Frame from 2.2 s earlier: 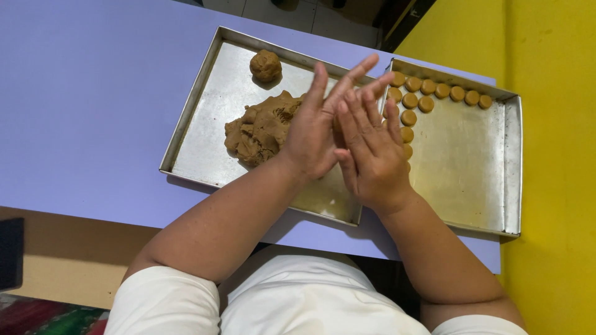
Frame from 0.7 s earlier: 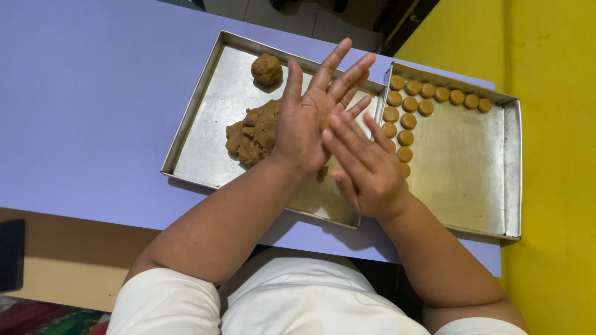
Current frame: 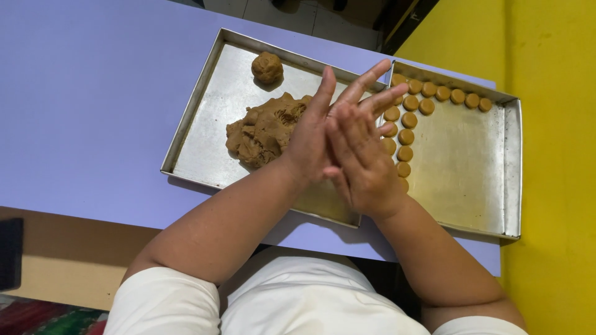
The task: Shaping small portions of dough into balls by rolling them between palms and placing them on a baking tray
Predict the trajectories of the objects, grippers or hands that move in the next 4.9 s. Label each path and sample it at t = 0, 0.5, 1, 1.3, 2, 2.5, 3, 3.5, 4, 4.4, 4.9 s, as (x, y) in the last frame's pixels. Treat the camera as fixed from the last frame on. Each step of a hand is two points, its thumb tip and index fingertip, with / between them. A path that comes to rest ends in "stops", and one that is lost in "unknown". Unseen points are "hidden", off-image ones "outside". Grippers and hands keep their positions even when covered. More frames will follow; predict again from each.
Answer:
small brown dough portion: (337, 122) (339, 124) (335, 118) (333, 121) (329, 128) (330, 129) (329, 132) (328, 127) (330, 127) (331, 130) (331, 132)
left hand: (324, 68)/(387, 60) (315, 64)/(370, 49) (300, 57)/(357, 39) (315, 65)/(373, 49) (298, 57)/(369, 38) (309, 61)/(373, 44) (308, 61)/(374, 46) (303, 59)/(369, 45) (304, 60)/(365, 46) (307, 62)/(373, 48) (310, 61)/(376, 49)
right hand: (325, 170)/(331, 124) (339, 153)/(347, 108) (342, 153)/(346, 112) (329, 166)/(333, 123) (347, 173)/(346, 125) (334, 161)/(327, 125) (338, 153)/(334, 117) (340, 153)/(330, 118) (333, 161)/(321, 126) (334, 162)/(325, 125) (343, 165)/(331, 122)

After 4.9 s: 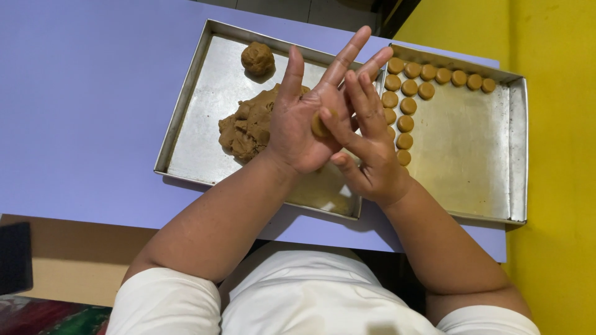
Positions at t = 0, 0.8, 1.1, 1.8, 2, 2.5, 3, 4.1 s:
small brown dough portion: (322, 123) (326, 130) (327, 129) (329, 126) (331, 133) (318, 128) (310, 134) (321, 140)
left hand: (295, 48)/(366, 32) (305, 53)/(377, 41) (313, 57)/(374, 42) (298, 53)/(368, 34) (305, 63)/(370, 37) (296, 49)/(369, 30) (285, 51)/(372, 28) (296, 57)/(381, 37)
right hand: (336, 156)/(322, 112) (326, 150)/(349, 101) (332, 139)/(326, 120) (337, 149)/(353, 107) (330, 143)/(338, 117) (324, 155)/(312, 123) (331, 159)/(320, 119) (332, 152)/(335, 122)

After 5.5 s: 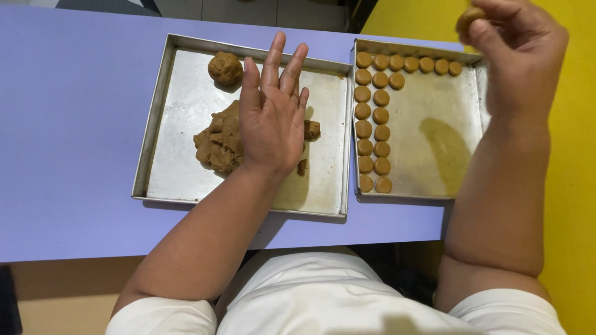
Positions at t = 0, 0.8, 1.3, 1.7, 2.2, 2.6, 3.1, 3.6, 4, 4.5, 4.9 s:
small brown dough portion: (470, 23) (466, 71) stops
small brown dough portion: (312, 130) (312, 130) (312, 130) (312, 130) (320, 118) (327, 107) (338, 91) (340, 98) (340, 101) (341, 94) (325, 82)
left hand: (247, 65)/(283, 33) (240, 65)/(278, 32) (240, 64)/(276, 32) (238, 62)/(272, 30) (245, 61)/(270, 31) (318, 82)/(313, 53) (335, 93)/(340, 65) (339, 91)/(342, 78) (337, 87)/(339, 76) (341, 89)/(340, 78) (326, 83)/(324, 68)
right hand: (470, 23)/(475, 5) (477, 67)/(470, 64) (489, 76)/(467, 67) (473, 65)/(461, 57) (307, 149)/(294, 121) (329, 130)/(318, 115) (338, 104)/(342, 74) (343, 102)/(341, 90) (332, 104)/(340, 81) (346, 99)/(350, 86) (358, 91)/(361, 77)

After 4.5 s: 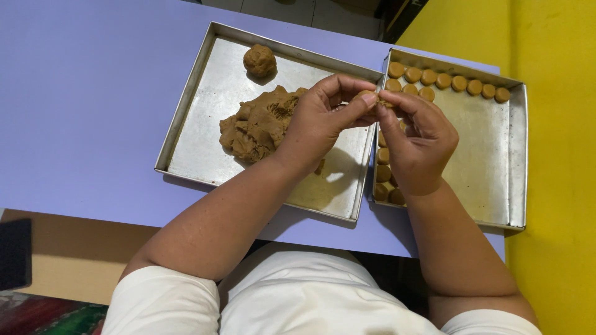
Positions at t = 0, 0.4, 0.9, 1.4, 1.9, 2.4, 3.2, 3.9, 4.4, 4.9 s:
small brown dough portion: (374, 100) (360, 86) hidden hidden hidden hidden (309, 124) hidden hidden (316, 123)
left hand: (375, 94)/(376, 84) (362, 87)/(361, 73) (315, 59)/(373, 58) (287, 49)/(360, 29) (276, 49)/(351, 20) (279, 52)/(342, 28) (271, 46)/(331, 24) (321, 61)/(382, 60) (301, 52)/(370, 44) (280, 47)/(341, 29)
right hand: (379, 106)/(385, 93) (392, 99)/(397, 87) (331, 145)/(325, 115) (326, 151)/(324, 115) (336, 162)/(328, 127) (317, 189)/(308, 157) (324, 174)/(314, 134) (330, 147)/(329, 112) (337, 146)/(336, 106) (332, 166)/(324, 126)

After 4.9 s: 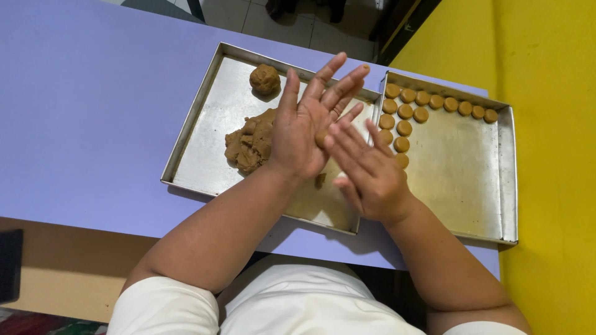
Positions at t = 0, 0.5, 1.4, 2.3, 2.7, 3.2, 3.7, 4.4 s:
left hand: (289, 70)/(345, 55) (302, 74)/(355, 62) (307, 76)/(362, 62) (327, 83)/(380, 85) (306, 75)/(357, 64) (324, 87)/(372, 82) (330, 87)/(382, 89) (307, 76)/(360, 64)
right hand: (336, 181)/(328, 143) (318, 201)/(309, 165) (310, 204)/(303, 170) (322, 196)/(313, 158) (314, 202)/(305, 166) (312, 199)/(305, 156) (324, 173)/(330, 131) (320, 202)/(309, 166)

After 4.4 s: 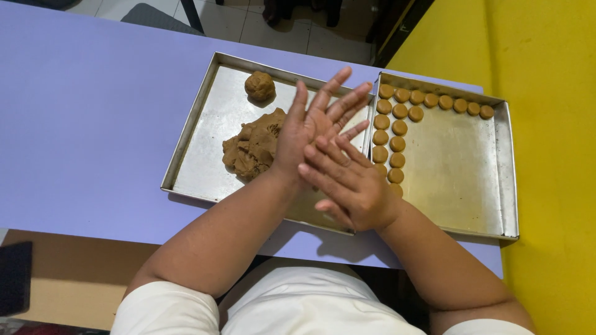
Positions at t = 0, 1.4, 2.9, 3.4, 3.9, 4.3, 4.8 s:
small brown dough portion: hidden hidden (327, 135) hidden hidden hidden (319, 146)
left hand: (297, 81)/(349, 68) (318, 93)/(375, 96) (283, 85)/(344, 70) (280, 81)/(337, 61) (298, 83)/(351, 71) (295, 80)/(352, 69) (292, 81)/(357, 67)
right hand: (316, 205)/(302, 169) (312, 190)/(306, 154) (332, 168)/(328, 128) (323, 191)/(311, 153) (314, 209)/(300, 176) (318, 193)/(312, 157) (345, 185)/(331, 143)

